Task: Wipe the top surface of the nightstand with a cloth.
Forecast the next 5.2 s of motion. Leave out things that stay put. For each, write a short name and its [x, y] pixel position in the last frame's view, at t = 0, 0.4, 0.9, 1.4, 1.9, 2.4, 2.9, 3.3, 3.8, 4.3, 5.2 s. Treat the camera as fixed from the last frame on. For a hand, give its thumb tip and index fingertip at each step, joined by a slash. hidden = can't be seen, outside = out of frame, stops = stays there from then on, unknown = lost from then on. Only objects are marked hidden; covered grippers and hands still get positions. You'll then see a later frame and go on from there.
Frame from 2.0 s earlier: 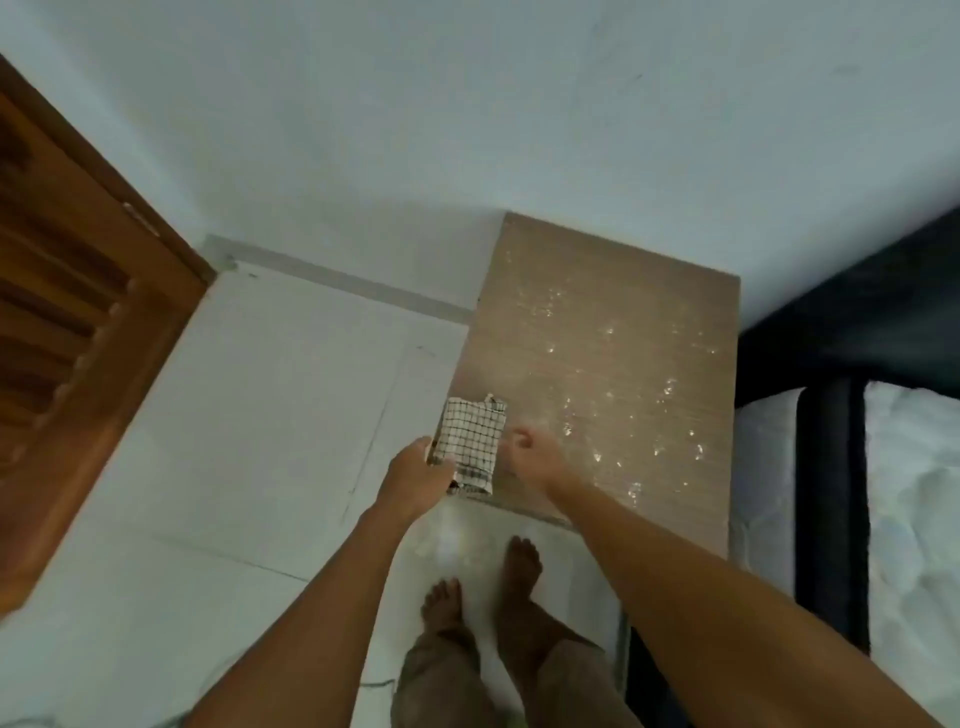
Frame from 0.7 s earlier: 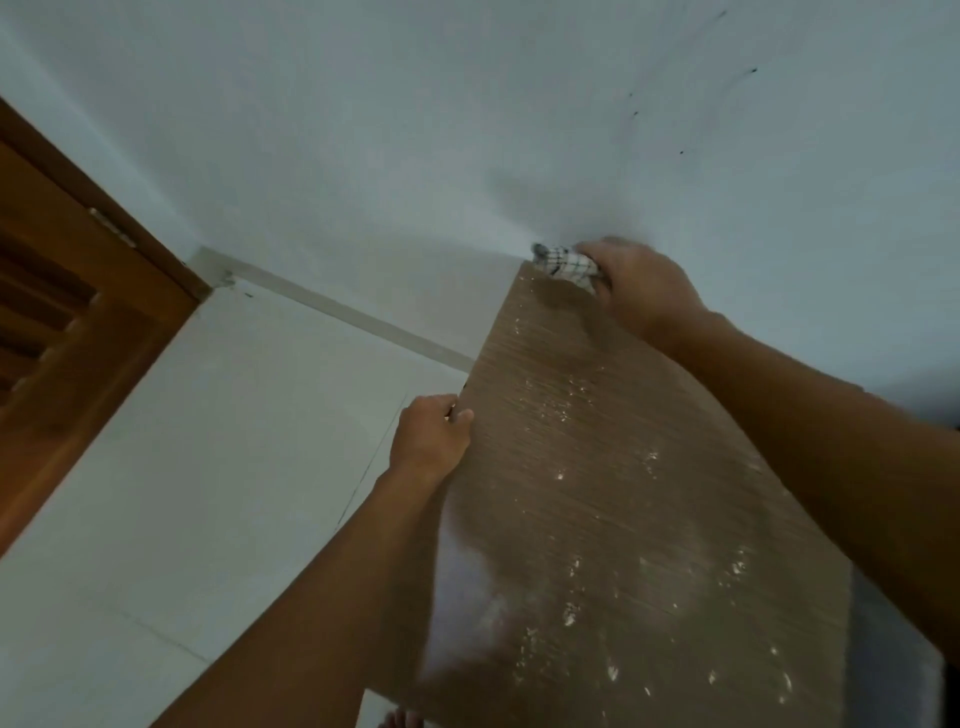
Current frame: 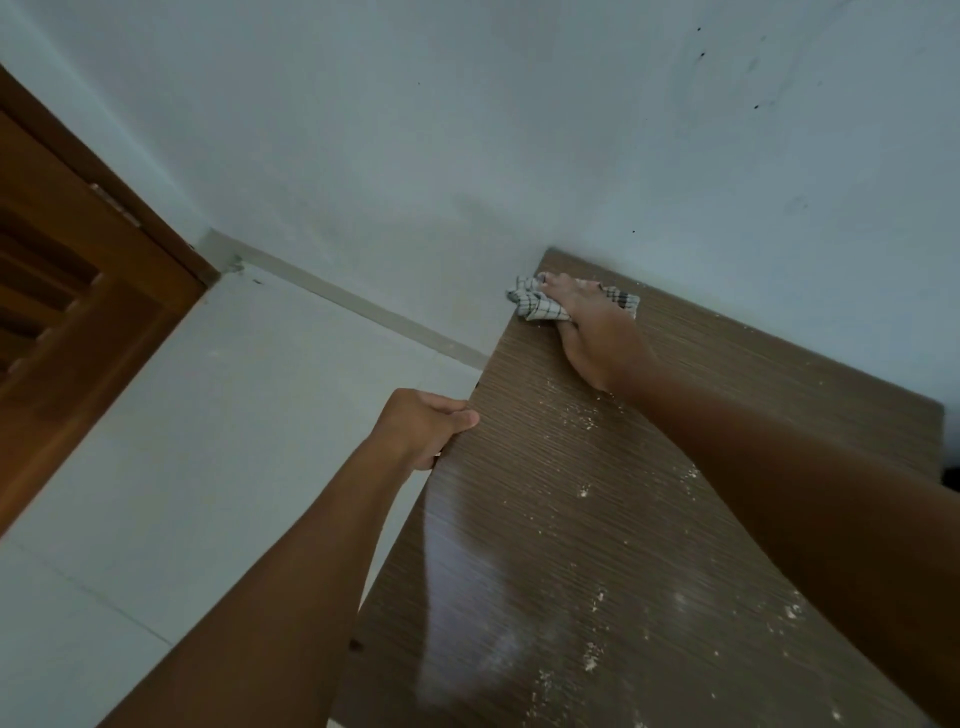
checkered cloth: [567, 300] [534, 453] [620, 435] [630, 297] [620, 460] [651, 320] [582, 275] [532, 393] [677, 391] [653, 401] [713, 337]
left hand: [478, 419]/[473, 413] [474, 415]/[473, 410] [542, 400]/[506, 342] [560, 430]/[526, 338] [549, 423]/[530, 339] [549, 425]/[529, 339] [488, 381]/[474, 360] [441, 396]/[460, 384] [576, 433]/[558, 360] [579, 435]/[564, 359] [628, 454]/[622, 364]
right hand: [560, 317]/[546, 281] [533, 480]/[504, 437] [636, 459]/[616, 408] [652, 313]/[633, 272] [623, 487]/[599, 436] [670, 340]/[656, 298] [594, 294]/[586, 249] [538, 414]/[512, 375] [697, 410]/[677, 367] [656, 420]/[640, 380] [745, 345]/[716, 315]

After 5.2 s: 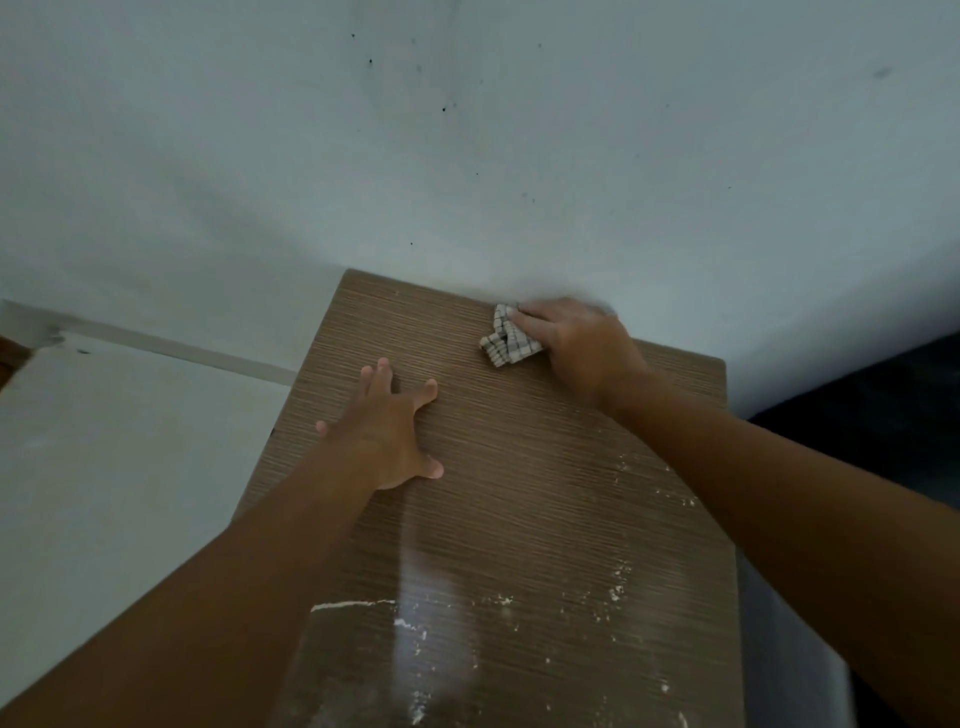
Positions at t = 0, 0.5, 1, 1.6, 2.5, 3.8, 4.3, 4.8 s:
checkered cloth: [519, 335] [517, 534] [642, 400] [623, 423] [660, 353] [704, 674] [496, 709] [568, 578]
left hand: [446, 471]/[435, 378] [444, 470]/[434, 377] [472, 477]/[457, 379] [479, 477]/[474, 376] [503, 492]/[500, 391] [480, 525]/[482, 442] [445, 540]/[471, 473] [421, 544]/[463, 489]
right hand: [547, 337]/[518, 312] [521, 554]/[493, 509] [670, 431]/[643, 374] [634, 452]/[613, 404] [695, 362]/[654, 332] outside/[735, 657] outside/[504, 653] [566, 615]/[575, 537]

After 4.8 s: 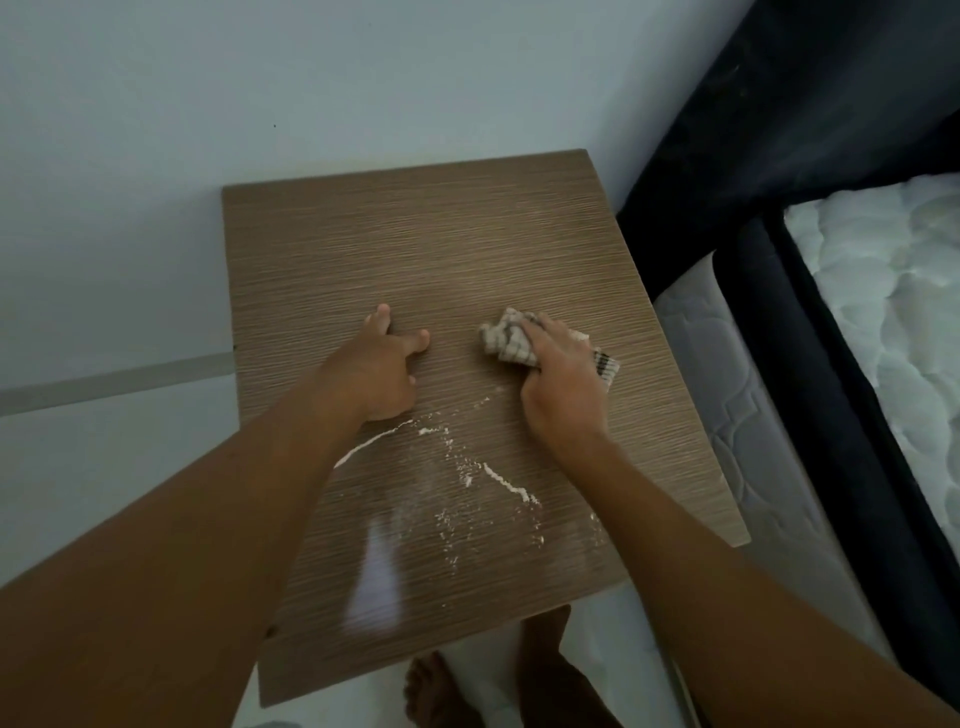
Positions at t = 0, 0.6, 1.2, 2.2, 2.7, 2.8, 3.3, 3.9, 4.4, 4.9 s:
checkered cloth: [533, 344] [491, 418] [375, 426] [274, 419] [406, 537] [332, 496] [333, 575] [526, 451] [664, 414] [581, 490]
left hand: [411, 372]/[425, 323] [354, 351]/[366, 324] [236, 463]/[257, 464] [234, 511]/[259, 505] [259, 536]/[260, 534] [246, 545]/[264, 536] [167, 571]/[183, 570] [389, 504]/[289, 443] stops
right hand: [541, 368]/[525, 314] [524, 445]/[486, 386] [393, 443]/[351, 421] [294, 421]/[242, 420] [420, 522]/[366, 523] [351, 482]/[297, 480] [364, 579]/[311, 597] [550, 460]/[504, 439] [684, 447]/[664, 395] [580, 525]/[574, 464]

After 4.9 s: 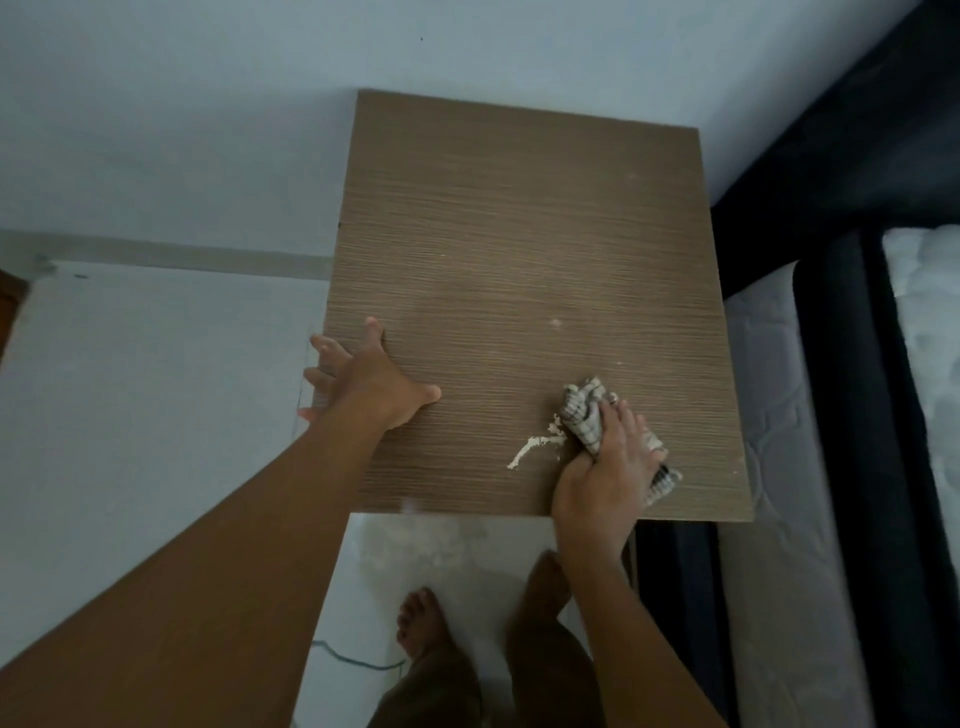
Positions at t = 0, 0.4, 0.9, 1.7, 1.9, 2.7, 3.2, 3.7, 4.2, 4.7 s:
checkered cloth: [606, 429] [501, 444] [496, 180] [486, 468] [518, 387] [498, 406] [661, 343] [537, 461] [689, 448] [463, 509]
left hand: [438, 390]/[369, 316] [440, 389]/[372, 316] [430, 389]/[375, 304] [424, 389]/[373, 304] [435, 396]/[376, 303] [435, 395]/[382, 301] [436, 397]/[385, 303] [435, 397]/[384, 303] [435, 397]/[384, 307] [427, 399]/[373, 307]
right hand: [597, 460]/[607, 405] [512, 482]/[506, 414] [520, 195]/[497, 167] [496, 489]/[460, 458] [545, 392]/[511, 356] [500, 421]/[479, 392] [674, 373]/[665, 325] [564, 496]/[546, 431] [686, 484]/[695, 426] [470, 539]/[443, 484]

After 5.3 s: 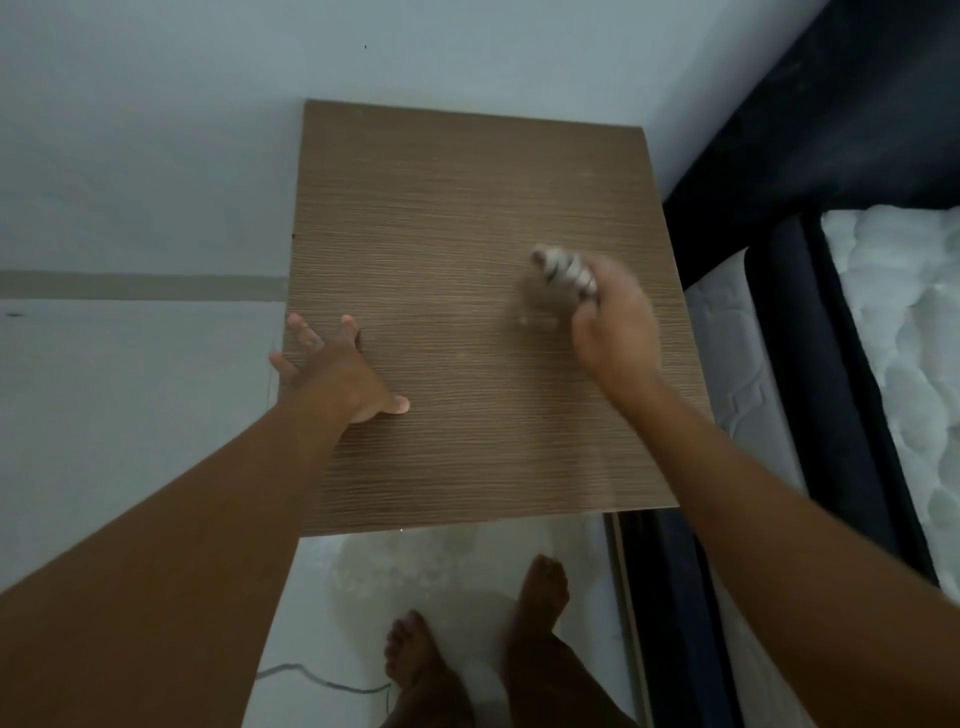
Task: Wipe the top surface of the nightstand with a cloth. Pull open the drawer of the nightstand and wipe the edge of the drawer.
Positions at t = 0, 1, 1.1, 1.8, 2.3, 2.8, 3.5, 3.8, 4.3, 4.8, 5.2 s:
checkered cloth: [567, 272] [436, 574] [442, 577] [503, 278] [558, 304] [656, 576] [686, 556] [680, 555] [628, 539] [462, 559] [278, 589]
brown wooden drawer: hidden hidden hidden [507, 515] [507, 515] [507, 515] [494, 529] [497, 552] [491, 567] [505, 586] [505, 586]
left hand: [406, 405]/[344, 314] [406, 406]/[345, 321] [406, 409]/[345, 326] [411, 341]/[331, 297] [391, 326]/[316, 299] [314, 510]/[262, 477] [314, 524]/[301, 525] [310, 553]/[294, 545] [307, 564]/[303, 554] [275, 568]/[293, 553] [250, 582]/[290, 556]
right hand: [592, 298]/[564, 264] [457, 584]/[408, 555] [470, 578]/[423, 546] [512, 283]/[484, 277] [560, 308]/[537, 304] [658, 565]/[644, 574] [685, 570]/[681, 547] [691, 572]/[687, 543] [641, 557]/[630, 533] [482, 571]/[472, 545] [299, 594]/[283, 570]

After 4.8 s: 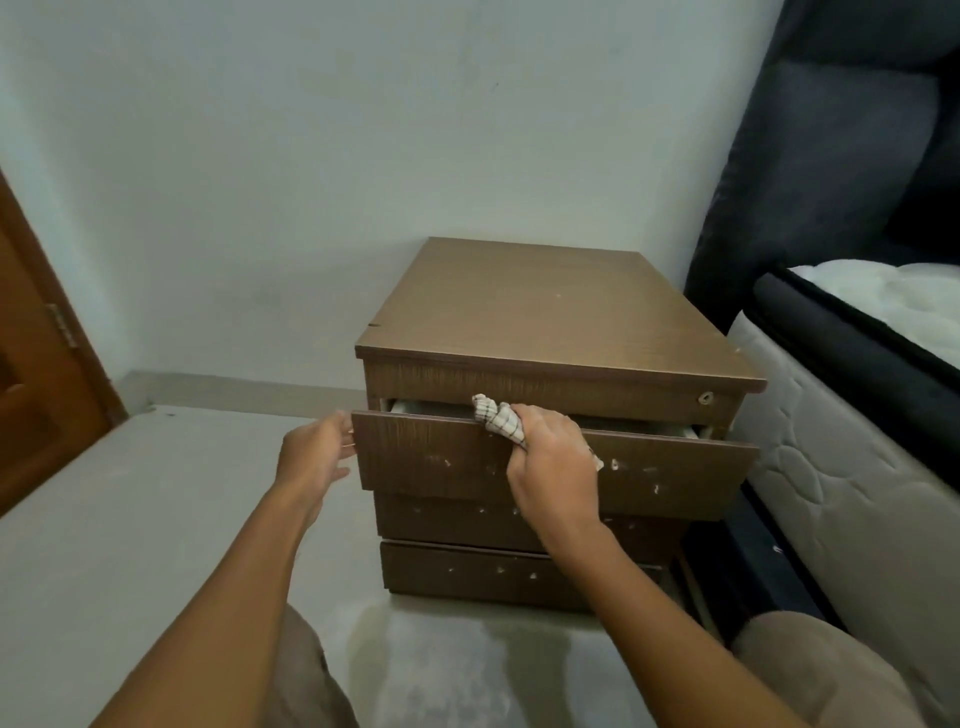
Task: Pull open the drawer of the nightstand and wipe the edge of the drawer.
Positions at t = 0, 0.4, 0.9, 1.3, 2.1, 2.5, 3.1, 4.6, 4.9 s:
checkered cloth: [504, 422] [341, 412] [383, 370] [333, 399] [598, 423] [748, 478] [580, 453] [368, 454] [383, 516]
brown wooden drawer: [547, 465] [547, 465] [547, 465] [547, 465] [543, 445] stops
left hand: [341, 412]/[355, 421] [318, 417]/[353, 417] [309, 425]/[354, 430] [341, 425]/[361, 420] [368, 397]/[358, 395] [367, 391]/[360, 393] [372, 392]/[363, 399] [348, 388]/[362, 396] [356, 412]/[368, 416]
right hand: [523, 438]/[514, 407] [356, 424]/[352, 395] [404, 383]/[384, 362] [356, 410]/[328, 393] [593, 428]/[587, 407] [733, 488]/[756, 472] [551, 456]/[602, 437] [391, 462]/[372, 424] [401, 512]/[371, 485]

